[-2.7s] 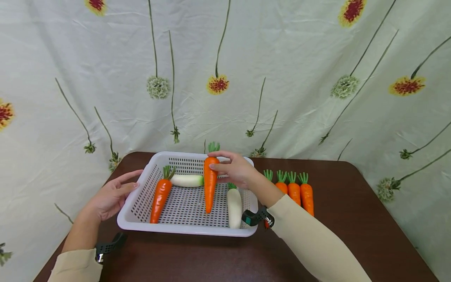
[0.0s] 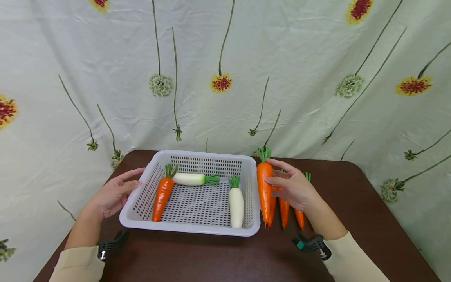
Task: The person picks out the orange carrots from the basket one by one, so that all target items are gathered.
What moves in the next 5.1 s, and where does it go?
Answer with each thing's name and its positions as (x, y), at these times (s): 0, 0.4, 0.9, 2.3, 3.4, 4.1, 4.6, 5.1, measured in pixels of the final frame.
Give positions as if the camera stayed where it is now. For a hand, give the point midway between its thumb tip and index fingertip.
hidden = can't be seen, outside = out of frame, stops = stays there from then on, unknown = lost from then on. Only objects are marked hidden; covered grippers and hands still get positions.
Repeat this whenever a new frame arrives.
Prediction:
orange toy carrot: (265, 187) (277, 192) (294, 198) (315, 201) (323, 203) stops
right hand: (256, 169) (266, 173) (280, 177) (308, 182) (312, 187) (312, 189) stops

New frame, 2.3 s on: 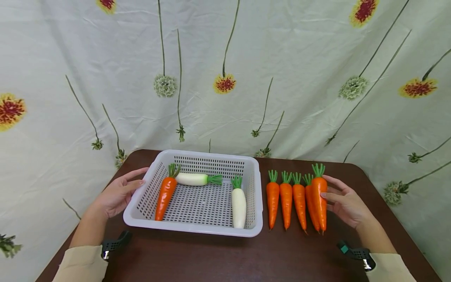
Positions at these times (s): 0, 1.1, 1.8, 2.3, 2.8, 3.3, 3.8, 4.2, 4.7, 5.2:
right hand: (311, 183) (314, 189) (315, 191) (317, 192) (317, 191) (315, 182) (300, 179) (284, 179) (266, 177) (246, 174)

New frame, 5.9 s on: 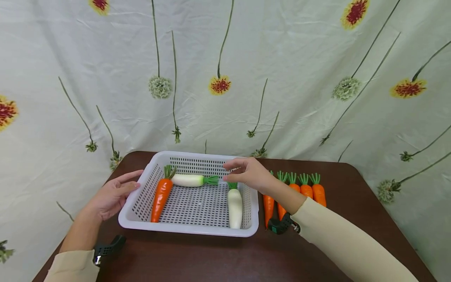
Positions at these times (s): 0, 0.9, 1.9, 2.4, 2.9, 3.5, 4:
right hand: (214, 173) (184, 171) (162, 175) (156, 182) (151, 186) stops

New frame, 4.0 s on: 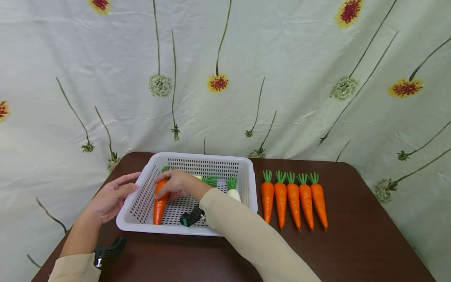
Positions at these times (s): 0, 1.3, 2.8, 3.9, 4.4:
glossy orange toy carrot: (161, 199) (174, 190) (207, 188) (241, 187) (255, 189)
right hand: (147, 190) (158, 178) (192, 171) (230, 168) (245, 170)

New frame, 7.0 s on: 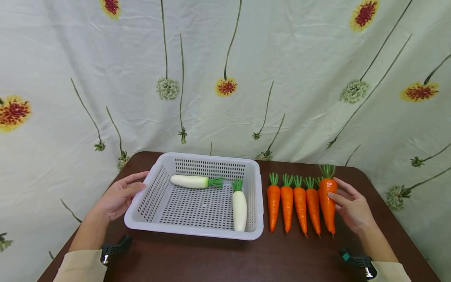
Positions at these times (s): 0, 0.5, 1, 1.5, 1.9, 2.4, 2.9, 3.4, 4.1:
glossy orange toy carrot: (328, 202) (337, 201) (340, 203) (343, 207) stops
right hand: (321, 185) (329, 184) (332, 188) (334, 193) (330, 193) stops

